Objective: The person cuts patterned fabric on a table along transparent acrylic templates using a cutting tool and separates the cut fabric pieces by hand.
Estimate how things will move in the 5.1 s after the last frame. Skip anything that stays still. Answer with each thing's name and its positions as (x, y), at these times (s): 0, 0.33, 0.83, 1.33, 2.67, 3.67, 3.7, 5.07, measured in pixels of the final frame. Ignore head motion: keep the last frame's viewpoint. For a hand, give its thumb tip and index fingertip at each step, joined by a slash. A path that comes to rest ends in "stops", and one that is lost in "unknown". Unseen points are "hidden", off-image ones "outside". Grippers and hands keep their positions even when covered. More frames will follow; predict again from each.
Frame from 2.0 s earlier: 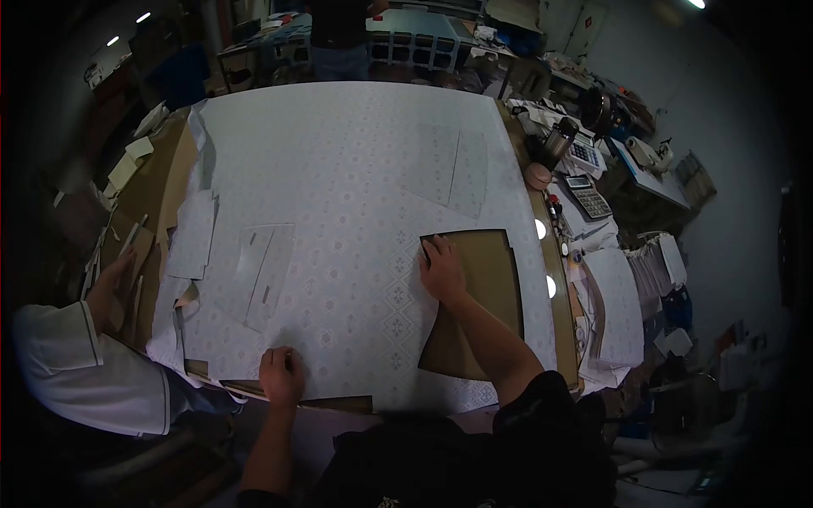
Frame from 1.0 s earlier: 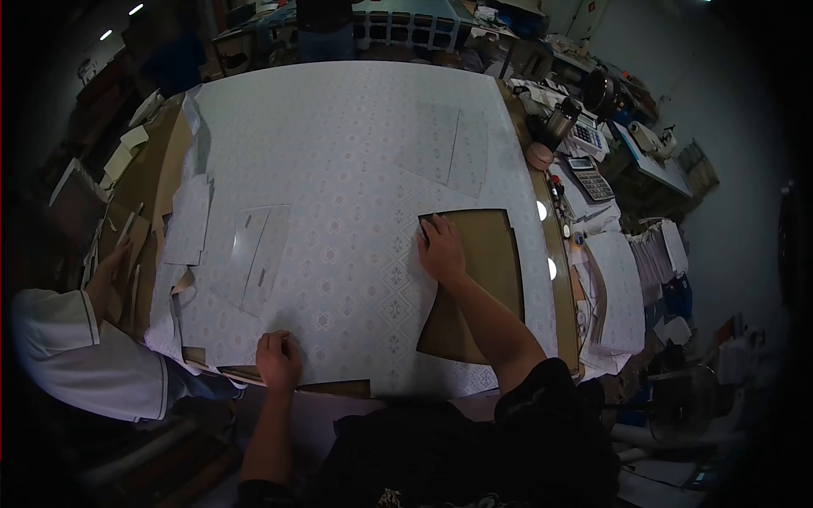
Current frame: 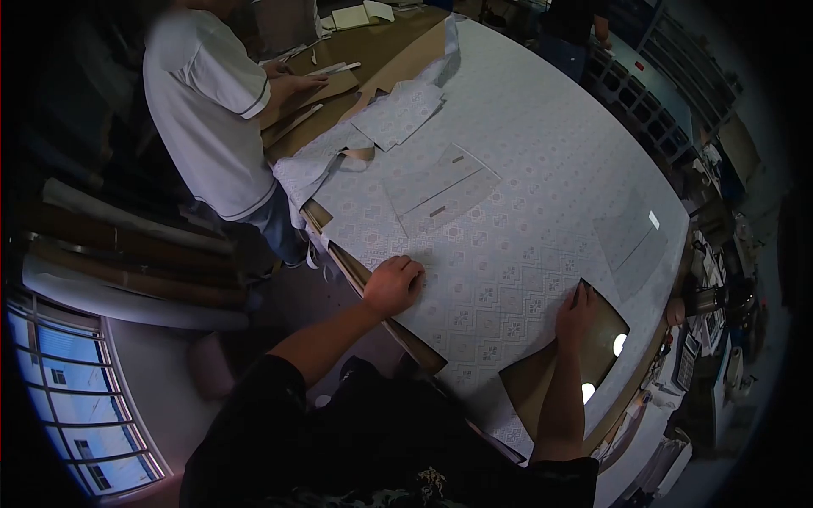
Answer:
right hand: (572, 295)/(583, 285) (572, 294)/(583, 285) (572, 294)/(583, 285) (572, 294)/(584, 285) (572, 293)/(584, 284) (520, 266)/(529, 256) (500, 262)/(510, 251) (337, 146)/(339, 143)

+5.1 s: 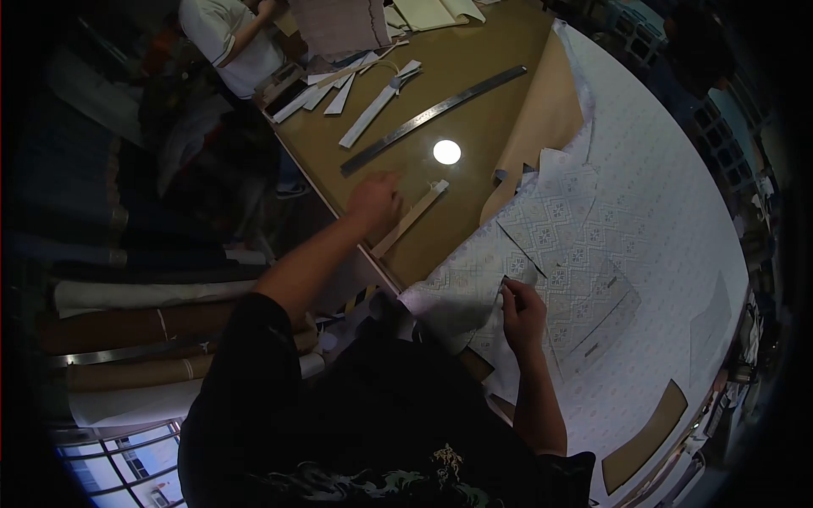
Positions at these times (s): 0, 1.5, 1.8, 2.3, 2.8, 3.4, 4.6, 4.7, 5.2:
metal cutting tool: (405, 77) (411, 114) (419, 183) (441, 216) (437, 226) (438, 233) (428, 247) (426, 240) (430, 214)
bunch of white fabric scraps: (325, 91) (325, 91) (325, 91) (325, 91) (325, 91) (325, 91) (328, 89) (331, 89) (345, 106)
thin white fabric sliver: hidden (374, 51) (374, 51) (374, 51) (374, 51) (374, 51) (374, 51) (374, 51) (398, 57)
left hand: (397, 194)/(398, 176) (401, 138)/(406, 131) (387, 206)/(395, 195) (387, 206)/(397, 196) (398, 191)/(404, 185) (397, 192)/(403, 186) (355, 122)/(347, 94) (358, 105)/(347, 78) (385, 106)/(384, 82)
right hand: (504, 291)/(505, 283) (395, 226)/(404, 223) (410, 195)/(406, 196) (428, 216)/(425, 218) (424, 235)/(429, 234) (425, 243)/(434, 242) (414, 241)/(416, 234) (409, 233)/(414, 231) (408, 212)/(427, 207)

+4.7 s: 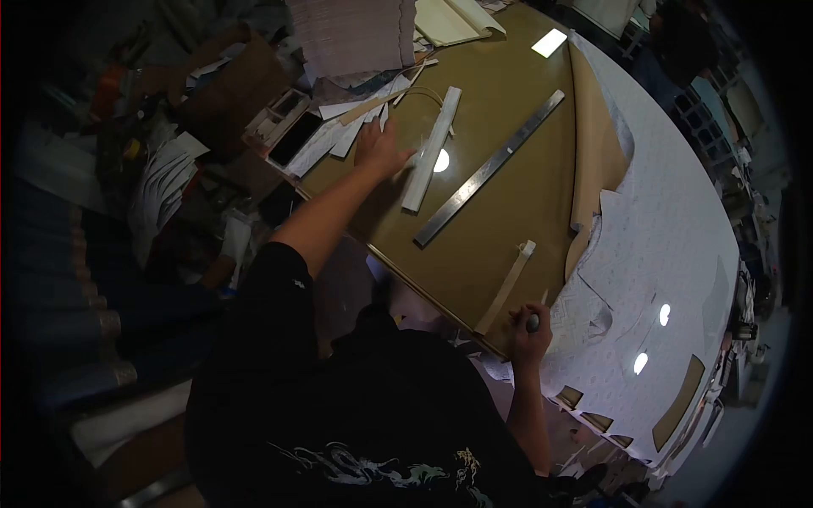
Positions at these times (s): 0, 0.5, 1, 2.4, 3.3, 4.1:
metal cutting tool: (537, 314) (526, 280) (537, 269) (535, 221) (511, 228) (511, 228)
cut patterned fabric pieces: (614, 245) (614, 245) (614, 245) (614, 245) (612, 241) (663, 201)
bunch of white fabric scraps: (356, 124) (369, 138) (427, 161) (440, 150) (409, 177) (409, 177)
long white fabric strip: (432, 149) (432, 149) (469, 135) (448, 188) (453, 181) (453, 181)
tan-backed fabric strip: (506, 287) (506, 287) (509, 248) (488, 220) stops
thin white fabric sliver: (414, 77) (446, 87) (460, 108) (448, 112) stops
left hand: (411, 151)/(390, 115) (438, 149)/(428, 116) (424, 146)/(419, 136) (448, 172)/(449, 138) (478, 246)/(488, 232) (482, 245)/(490, 228)
right hand: (520, 310)/(521, 305) (501, 281)/(522, 274) (509, 271)/(529, 262) (517, 232)/(528, 220) (617, 215)/(636, 191) (679, 206)/(681, 201)

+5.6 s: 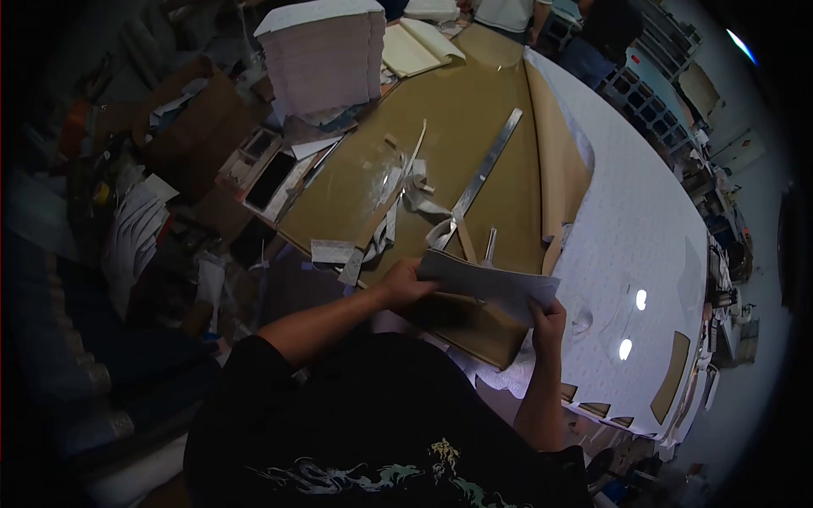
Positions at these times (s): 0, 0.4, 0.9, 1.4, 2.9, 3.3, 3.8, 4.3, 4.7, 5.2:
cut patterned fabric pieces: (489, 284) (486, 284) (474, 283) (392, 102) (324, 7) stops
long white fabric strip: (432, 216) (432, 216) (432, 216) (432, 216) (432, 216) (432, 216) (432, 216) (421, 222) (422, 190) (425, 222)
tan-backed fabric strip: (465, 240) (465, 240) (465, 240) (465, 240) (465, 240) (465, 240) (458, 239) (447, 248) (394, 250) (388, 255)
left hand: (443, 279)/(448, 272) (446, 280)/(450, 273) (430, 275)/(432, 262) (340, 86)/(343, 73) (304, 41)/(293, 11) (336, 178)/(348, 150) (398, 244)/(401, 208) (391, 243)/(385, 233) (386, 265)/(388, 219) (379, 259)/(380, 243)
right hand: (527, 299)/(527, 293) (512, 308)/(514, 299) (512, 294)/(515, 282) (465, 127)/(475, 107) (424, 236)/(437, 221) (444, 273)/(451, 269) (453, 259)/(465, 248) (448, 262)/(456, 251) (407, 233)/(412, 229) (399, 257)/(404, 255)

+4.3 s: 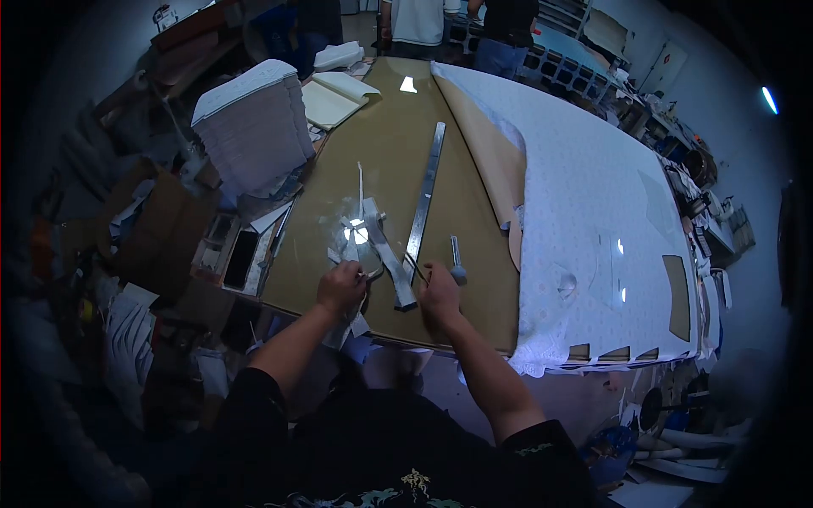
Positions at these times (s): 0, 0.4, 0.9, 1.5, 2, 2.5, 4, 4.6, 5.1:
bunch of white fabric scraps: (354, 260) (353, 261) (363, 270) (342, 272) (302, 297) (311, 309) (351, 393) (371, 396) (352, 398)
long white fabric strip: (386, 254) (378, 225) (389, 253) hidden hidden hidden hidden hidden hidden
tan-backed fabric strip: (417, 268) (370, 286) (366, 292) (355, 289) hidden hidden hidden hidden hidden
thin white fabric sliver: (361, 189) (361, 189) (361, 189) (361, 189) (359, 183) (323, 269) hidden hidden hidden
left hand: (366, 281)/(358, 274) (368, 301)/(355, 260) (359, 297)/(356, 283) (323, 256)/(314, 257) (277, 308)/(275, 298) (296, 301)/(294, 285) (320, 376)/(327, 377) (360, 368)/(365, 380) (349, 385)/(347, 391)
right hand: (422, 280)/(426, 267) (377, 267)/(380, 262) (376, 290)/(381, 287) (398, 297)/(398, 288) (355, 212)/(361, 199) (333, 304)/(330, 295) (441, 422)/(441, 419) (386, 436)/(406, 413) (358, 426)/(362, 413)

